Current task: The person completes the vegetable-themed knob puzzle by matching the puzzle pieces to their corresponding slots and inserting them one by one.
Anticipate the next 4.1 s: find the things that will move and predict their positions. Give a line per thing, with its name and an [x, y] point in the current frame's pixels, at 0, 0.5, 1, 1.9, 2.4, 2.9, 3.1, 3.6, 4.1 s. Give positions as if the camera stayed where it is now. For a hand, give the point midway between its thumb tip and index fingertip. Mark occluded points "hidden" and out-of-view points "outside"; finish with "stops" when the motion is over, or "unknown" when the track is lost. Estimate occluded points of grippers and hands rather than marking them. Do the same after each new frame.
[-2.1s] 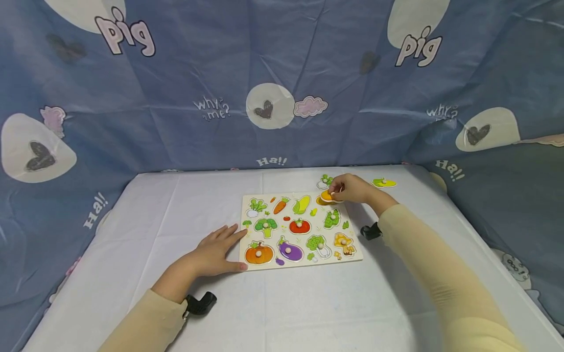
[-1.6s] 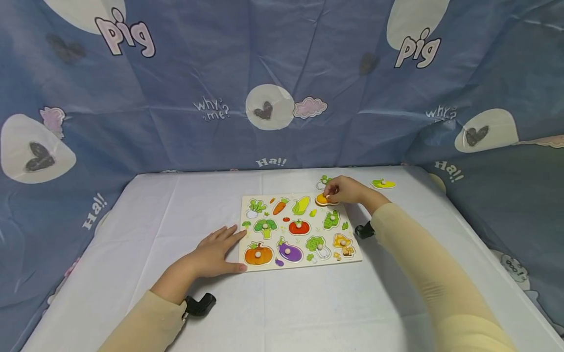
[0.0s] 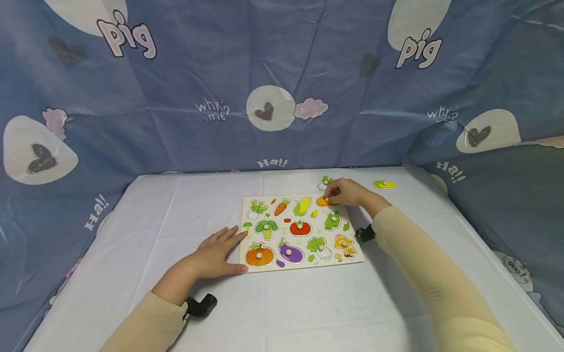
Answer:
yellow-green corn puzzle piece: [385, 185] [385, 185] [385, 185] [384, 185] [383, 185] [383, 185] [381, 185] [379, 188] [374, 192]
right hand: [320, 201] [335, 196] [351, 194] [375, 188] [377, 185] [378, 182] [377, 183] [374, 186] [370, 191]

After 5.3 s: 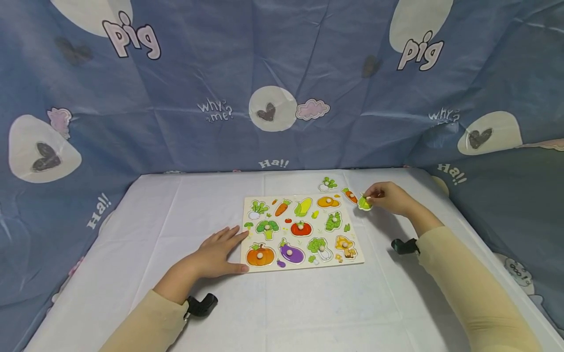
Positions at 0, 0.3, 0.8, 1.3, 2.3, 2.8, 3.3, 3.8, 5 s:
yellow-green corn puzzle piece: [365, 202] [357, 204] [338, 203] [317, 205] [302, 209] stops
right hand: [360, 199] [352, 201] [333, 200] [312, 202] [297, 207] [296, 207] [296, 207] [300, 204] [340, 191]

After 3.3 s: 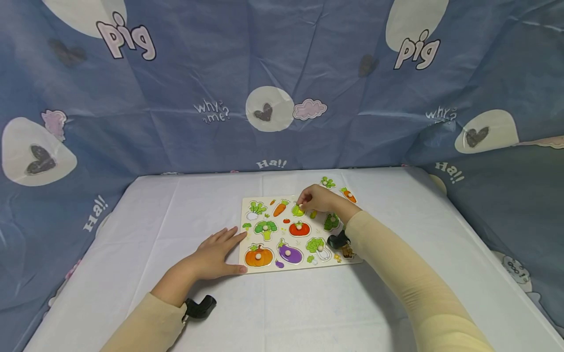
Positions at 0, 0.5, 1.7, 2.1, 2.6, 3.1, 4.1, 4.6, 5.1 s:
orange carrot puzzle piece: [349, 197] [349, 197] [349, 197] [349, 197] [349, 196] [349, 196] [351, 195] [346, 197] [337, 201]
right hand: [294, 207] [298, 204] [338, 191] [344, 192] [343, 194] [342, 196] [344, 195] [338, 196] [329, 199]

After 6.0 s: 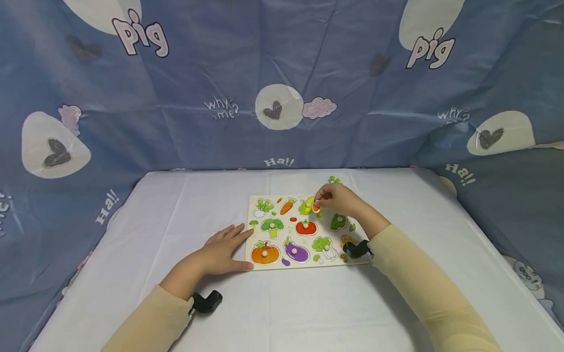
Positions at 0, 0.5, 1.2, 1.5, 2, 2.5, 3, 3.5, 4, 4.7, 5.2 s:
orange carrot puzzle piece: [317, 205] [299, 205] [287, 207] stops
right hand: [309, 203] [292, 204] [280, 205] [280, 205] [279, 208] [279, 208] [282, 206] [304, 191] [319, 184] [324, 182] [324, 184]

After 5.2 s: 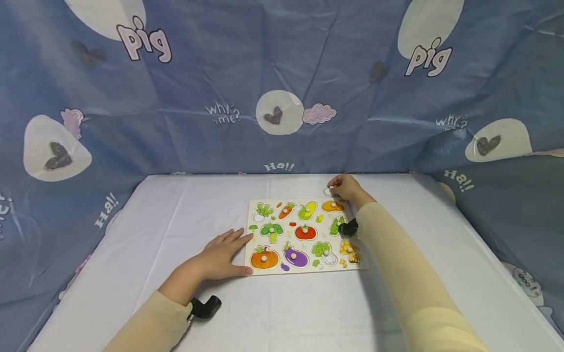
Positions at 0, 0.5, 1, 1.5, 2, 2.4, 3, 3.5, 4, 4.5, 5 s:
white radish puzzle piece with green leaves: [331, 189] [330, 187] [327, 189] [317, 197] [304, 200] [287, 204] [267, 208] [262, 211] stops
right hand: [324, 189] [323, 185] [317, 187] [310, 195] [296, 198] [280, 202] [260, 207] [254, 209] [254, 211] stops

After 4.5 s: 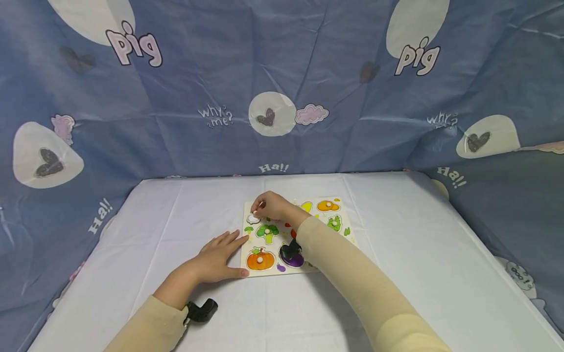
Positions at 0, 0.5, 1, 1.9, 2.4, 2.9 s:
right hand: [248, 214] [249, 215] [251, 210] [284, 203] [318, 203] unknown

